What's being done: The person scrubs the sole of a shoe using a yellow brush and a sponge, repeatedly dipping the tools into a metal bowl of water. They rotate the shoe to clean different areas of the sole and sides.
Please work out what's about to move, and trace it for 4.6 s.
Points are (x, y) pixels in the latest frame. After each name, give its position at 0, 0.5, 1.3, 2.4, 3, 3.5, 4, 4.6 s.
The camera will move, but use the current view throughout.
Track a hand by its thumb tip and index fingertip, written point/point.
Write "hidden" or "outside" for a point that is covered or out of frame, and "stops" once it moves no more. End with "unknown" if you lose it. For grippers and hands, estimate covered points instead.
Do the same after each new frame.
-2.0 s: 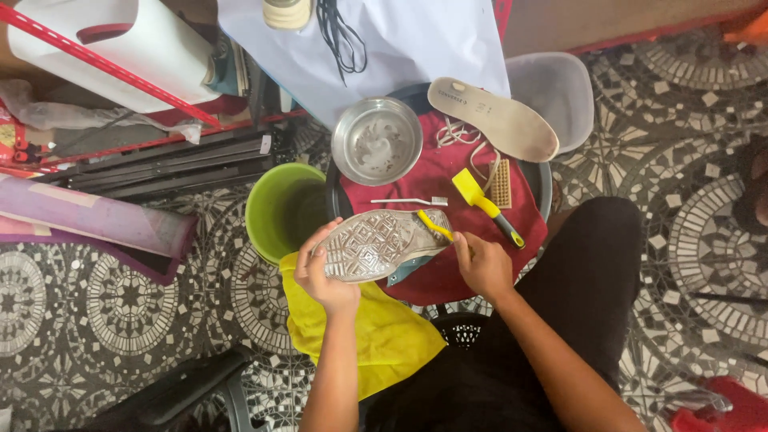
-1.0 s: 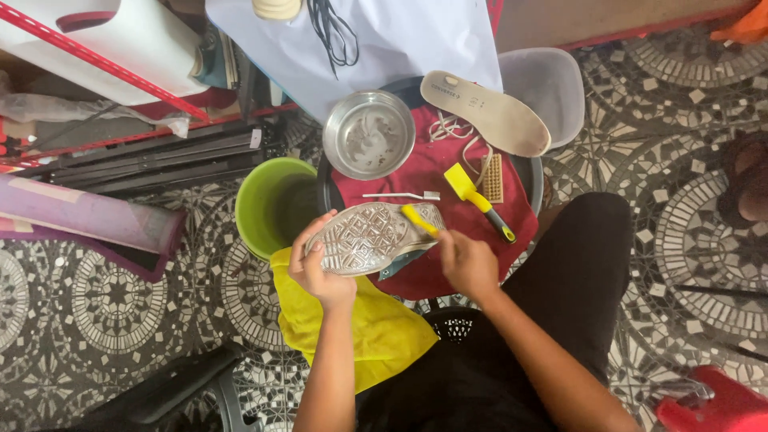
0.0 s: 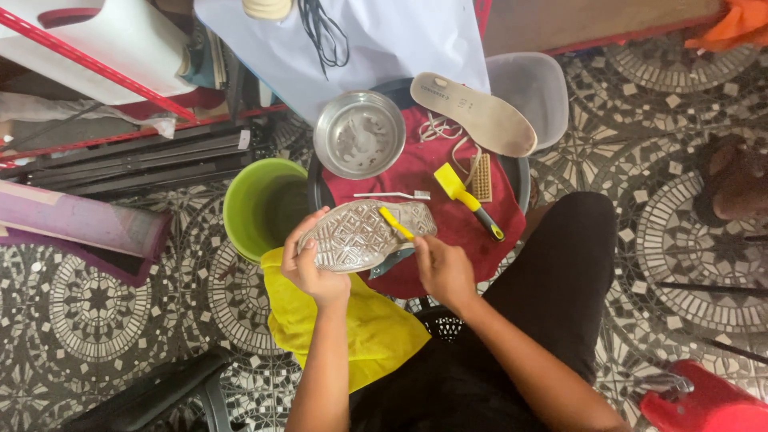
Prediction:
blue sneaker with patterned sole: (366, 236) (366, 240) (367, 232) (367, 232) (352, 222) (374, 207) (411, 219) (393, 291)
slim yellow scrubbing brush: (406, 232) (438, 240) (414, 247) (448, 239) (485, 220) (509, 196) (513, 154) (452, 209)
left hand: (313, 242)/(314, 219) (308, 247)/(312, 227) (298, 241)/(303, 221) (302, 239)/(305, 219) (266, 230)/(283, 205) (240, 259)/(264, 221) (328, 293)/(350, 286) (334, 215)/(402, 230)
right hand: (413, 242)/(415, 256) (444, 245)/(446, 258) (426, 257)/(425, 274) (457, 244)/(458, 256) (502, 230)/(486, 246) (453, 221)/(478, 221) (450, 190)/(489, 191) (419, 269)/(444, 250)

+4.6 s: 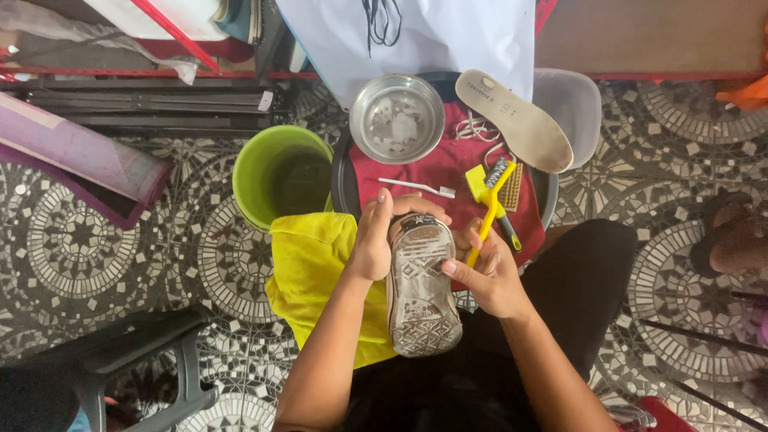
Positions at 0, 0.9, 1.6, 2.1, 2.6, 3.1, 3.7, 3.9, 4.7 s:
blue sneaker with patterned sole: (421, 282) (454, 207) (431, 228) (422, 225) (422, 226) (423, 227) (424, 223) (421, 225) (428, 227)
slim yellow scrubbing brush: (491, 211) (548, 171) (501, 179) (506, 190) (464, 176) (445, 192) (437, 192) (450, 175) (442, 207)
left hand: (383, 194)/(445, 223) (368, 387)/(366, 366) (417, 157)/(461, 164) (413, 160)/(410, 180) (413, 159)/(410, 179) (409, 161)/(413, 168) (411, 158)/(409, 173) (408, 161)/(404, 177) (410, 168)/(404, 183)
right hand: (445, 265)/(475, 250) (491, 197)/(523, 197) (455, 227)/(482, 210) (514, 199)/(486, 188) (451, 177)/(472, 160) (427, 189)/(445, 178) (427, 194)/(450, 182) (442, 174)/(463, 166) (434, 203)/(452, 202)

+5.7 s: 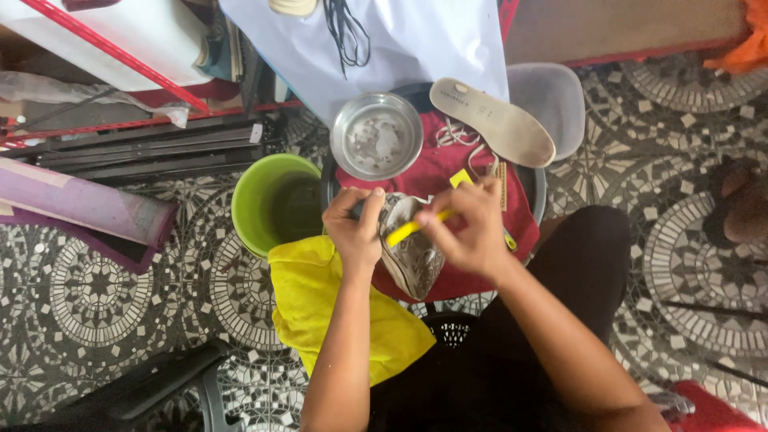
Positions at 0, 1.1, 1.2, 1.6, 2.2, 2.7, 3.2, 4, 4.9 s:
slim yellow scrubbing brush: (422, 223) (442, 197) (416, 232) (444, 200) (423, 226) (428, 224) (428, 225) (449, 209) (440, 233)
right hand: (415, 219)/(430, 216) (442, 190)/(452, 193) (408, 228)/(427, 227) (442, 194)/(453, 198) (413, 225)/(430, 223) (423, 223)/(440, 219) (420, 227)/(439, 218) (445, 206)/(463, 204) (433, 232)/(449, 229)

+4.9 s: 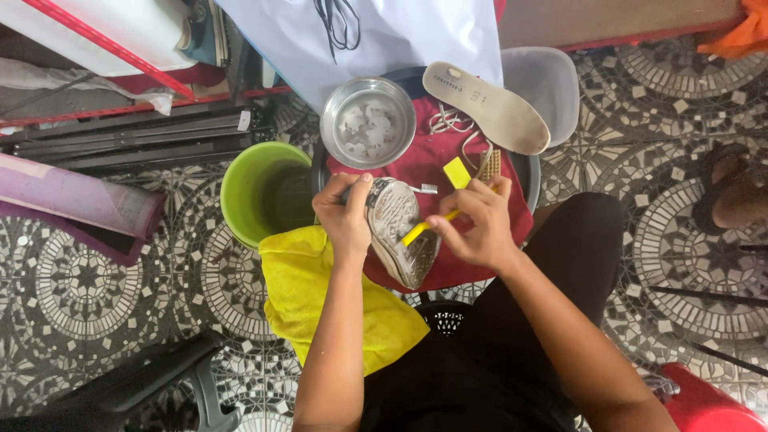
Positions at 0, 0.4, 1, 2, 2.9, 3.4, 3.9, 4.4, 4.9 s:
blue sneaker with patterned sole: (401, 232) (400, 229) (410, 225) (399, 231) (396, 233) (394, 234) (390, 232) stops
slim yellow scrubbing brush: (434, 223) (439, 225) (433, 237) (448, 232) (428, 254) (430, 252) (434, 260) (452, 242) (445, 252)
left hand: (371, 176)/(370, 193) (370, 173)/(369, 190) (395, 163)/(388, 173) (368, 174)/(368, 188) (359, 176)/(356, 195) (359, 178)/(357, 196) (347, 180)/(348, 198) (344, 181)/(345, 199) (338, 181)/(341, 202)
right hand: (428, 222)/(443, 219) (435, 225)/(449, 222) (424, 233)/(442, 223) (445, 225)/(443, 233) (424, 249)/(429, 260) (423, 248)/(432, 252) (432, 250)/(435, 263) (450, 236)/(452, 245) (442, 246)/(445, 254)

